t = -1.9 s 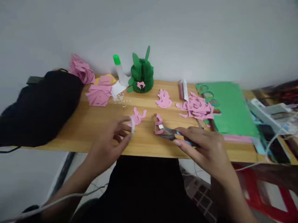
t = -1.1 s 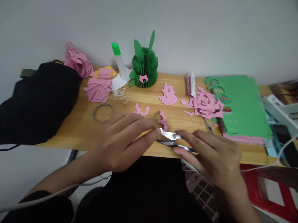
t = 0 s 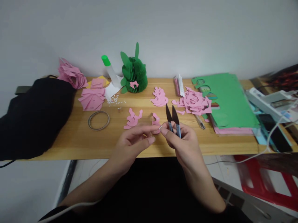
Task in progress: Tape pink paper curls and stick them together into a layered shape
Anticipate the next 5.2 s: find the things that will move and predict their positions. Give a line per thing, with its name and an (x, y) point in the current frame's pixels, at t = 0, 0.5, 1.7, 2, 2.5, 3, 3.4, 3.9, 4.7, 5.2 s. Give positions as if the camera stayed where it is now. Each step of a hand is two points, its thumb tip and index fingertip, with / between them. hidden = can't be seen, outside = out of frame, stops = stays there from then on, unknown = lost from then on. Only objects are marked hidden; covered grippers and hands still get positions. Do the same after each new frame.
blue-handled thread snips: (174, 123) (176, 122) (166, 130) (160, 131) (162, 135) (162, 135) (163, 137) (165, 143) (168, 146) (169, 146)
small white tape piece: (161, 127) (162, 128) (152, 119) (152, 120) (153, 124) (153, 126) (153, 126) (145, 121) (156, 121) (158, 121)
left hand: (156, 139)/(159, 129) (155, 137)/(165, 130) (151, 121)/(151, 124) (152, 123)/(152, 124) (152, 126)/(154, 127) (152, 128)/(154, 127) (152, 129)/(153, 131) (148, 123)/(147, 125) (152, 132)/(157, 125) (151, 132)/(159, 131)
right hand: (160, 129)/(161, 131) (162, 128)/(165, 133) (170, 131)/(159, 136) (164, 136)/(158, 144) (166, 138)/(158, 146) (166, 140)/(157, 146) (166, 142)/(155, 146) (163, 151)/(160, 148) (168, 151)/(165, 145) (171, 150)/(168, 144)

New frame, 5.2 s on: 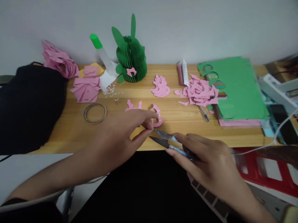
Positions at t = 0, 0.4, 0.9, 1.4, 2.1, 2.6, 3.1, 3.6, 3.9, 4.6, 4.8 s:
blue-handled thread snips: (170, 142) (171, 142) (170, 141) (168, 122) (177, 109) (165, 102) (161, 103) (160, 104) (162, 103) (170, 111) (175, 118)
small white tape piece: (158, 115) (159, 117) (156, 113) (153, 110) hidden hidden hidden hidden hidden (157, 115) (159, 123)
left hand: (150, 128)/(159, 126) (149, 129)/(161, 125) (151, 126)/(159, 116) (151, 126)/(154, 116) (152, 119)/(157, 116) (156, 120)/(160, 117) (156, 122)/(158, 117) (158, 121)/(158, 111) (156, 121)/(157, 113) (152, 116)/(157, 119) (154, 126)/(160, 128)
right hand: (173, 147)/(169, 139) (172, 148)/(171, 140) (171, 144)/(173, 138) (158, 130)/(159, 130) (169, 113)/(169, 117) (159, 106)/(159, 111) (155, 106)/(155, 111) (155, 106)/(156, 111) (155, 106)/(158, 109) (160, 116)/(160, 123) (162, 124)/(163, 129)

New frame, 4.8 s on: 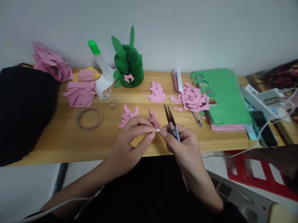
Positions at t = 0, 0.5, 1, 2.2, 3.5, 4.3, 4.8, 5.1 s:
blue-handled thread snips: (172, 125) (191, 140) (195, 144) (177, 146) (165, 137) (168, 142) (169, 150) (170, 151)
small white tape piece: (158, 130) (167, 140) (170, 142) (161, 132) (157, 124) (151, 133) (157, 140) (158, 142)
left hand: (153, 133)/(159, 134) (158, 144)/(164, 148) (166, 146)/(166, 150) (161, 134)/(157, 135) (158, 126)/(156, 128) (154, 132)/(151, 135) (156, 142)/(160, 133) (154, 140)/(160, 135)
right hand: (160, 131)/(161, 136) (168, 143)/(169, 147) (169, 145)/(170, 148) (181, 145)/(164, 144) (171, 134)/(160, 149) (173, 146)/(163, 153) (175, 158)/(173, 151) (178, 161)/(177, 155)

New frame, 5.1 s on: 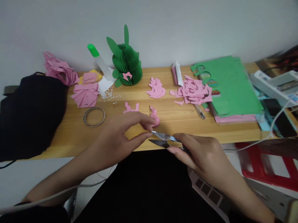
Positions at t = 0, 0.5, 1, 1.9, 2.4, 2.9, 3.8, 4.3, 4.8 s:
blue-handled thread snips: (167, 141) (168, 144) (170, 141) (161, 124) (168, 114) (162, 113) (161, 113) (161, 114) (168, 111)
small white tape piece: (153, 132) (154, 137) (153, 139) (154, 129) (160, 118) hidden hidden hidden hidden
left hand: (150, 131)/(154, 125) (150, 134)/(157, 134) (148, 134)/(159, 127) (152, 130)/(150, 109) (152, 132)/(154, 125) (152, 134)/(155, 123) (153, 133)/(154, 122) (155, 135)/(155, 123) (152, 128)/(155, 119)
right hand: (172, 148)/(175, 145) (170, 151)/(176, 144) (172, 147)/(180, 142) (154, 130)/(158, 133) (160, 118)/(162, 122) (155, 116)/(156, 121) (156, 117)/(156, 120) (157, 117)/(157, 120) (160, 115)/(164, 116)

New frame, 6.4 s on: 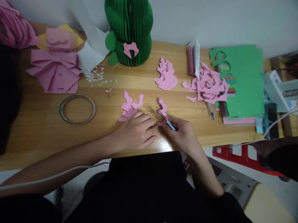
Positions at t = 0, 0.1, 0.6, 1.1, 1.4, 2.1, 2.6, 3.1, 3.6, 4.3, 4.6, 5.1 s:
blue-handled thread snips: (168, 121) (167, 121) (166, 122) (163, 121) (165, 120) (179, 117) (187, 126) stops
left hand: (157, 135)/(153, 133) (157, 134)/(153, 133) (158, 134)/(158, 128) (159, 133)/(155, 129) (158, 134)/(155, 129) (162, 120)/(160, 123) (150, 125)/(162, 112) (155, 125)/(162, 119) (163, 127)/(161, 119) stops
right hand: (160, 124)/(159, 125) (161, 123)/(159, 125) (161, 125)/(159, 126) (160, 124)/(160, 124) (162, 124)/(164, 125) (184, 119)/(188, 115) (165, 126)/(162, 119) (167, 113)/(161, 113) (165, 113)/(163, 114) (165, 114)/(164, 114) (164, 114)/(164, 114) (173, 105)/(176, 105)

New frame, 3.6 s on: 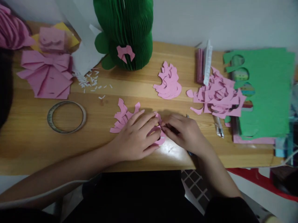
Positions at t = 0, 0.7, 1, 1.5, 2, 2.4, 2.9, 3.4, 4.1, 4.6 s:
right hand: (163, 126)/(161, 127) (163, 127)/(162, 128) (162, 128)/(162, 127) (173, 119)/(176, 120) (100, 76)/(86, 77) (94, 68)/(84, 72) (163, 140)/(159, 139) (162, 141)/(161, 141) (161, 143)/(162, 141) (161, 143)/(166, 145)

